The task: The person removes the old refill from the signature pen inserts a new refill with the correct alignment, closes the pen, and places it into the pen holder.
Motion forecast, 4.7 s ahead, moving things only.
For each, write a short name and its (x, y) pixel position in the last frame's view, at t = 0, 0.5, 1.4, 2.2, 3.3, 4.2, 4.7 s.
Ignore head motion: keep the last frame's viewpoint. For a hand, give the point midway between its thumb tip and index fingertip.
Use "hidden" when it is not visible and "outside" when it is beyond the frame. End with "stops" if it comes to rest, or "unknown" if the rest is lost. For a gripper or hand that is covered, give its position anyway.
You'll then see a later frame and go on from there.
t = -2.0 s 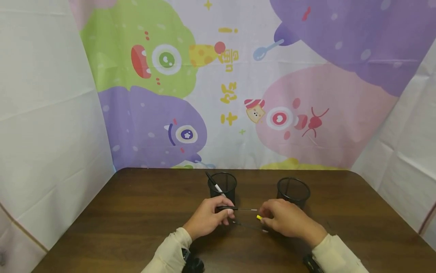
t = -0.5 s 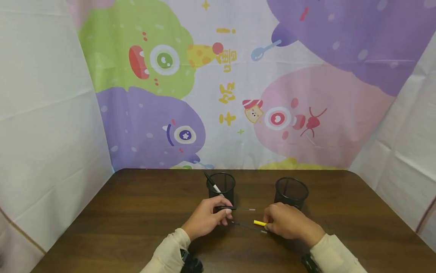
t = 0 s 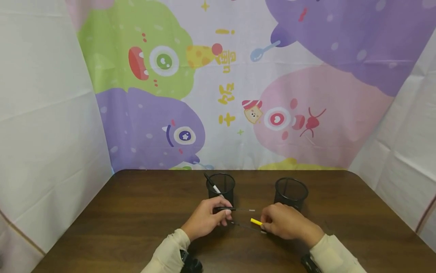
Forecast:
yellow pen barrel: (259, 223) (258, 222) (258, 213) (260, 213) (257, 212) (254, 208) (252, 209)
right hand: (258, 222) (257, 221) (257, 215) (260, 215) (256, 212) (251, 203) (251, 205)

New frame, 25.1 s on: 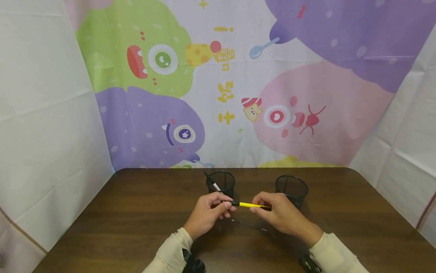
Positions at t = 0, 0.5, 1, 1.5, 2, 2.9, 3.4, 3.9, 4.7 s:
black pen grip section with refill: (232, 202) (231, 203) (232, 201) (230, 197) (232, 197) (229, 196) (223, 189) (221, 187) (212, 178)
yellow pen barrel: (253, 206) (250, 206) (249, 206) (246, 207) (245, 209) (245, 215) (239, 209) (237, 206) (229, 194)
left hand: (230, 200) (229, 199) (231, 199) (232, 197) (235, 197) (233, 198) (227, 190) (225, 188) (217, 178)
right hand: (248, 205) (247, 205) (248, 206) (244, 208) (243, 211) stops

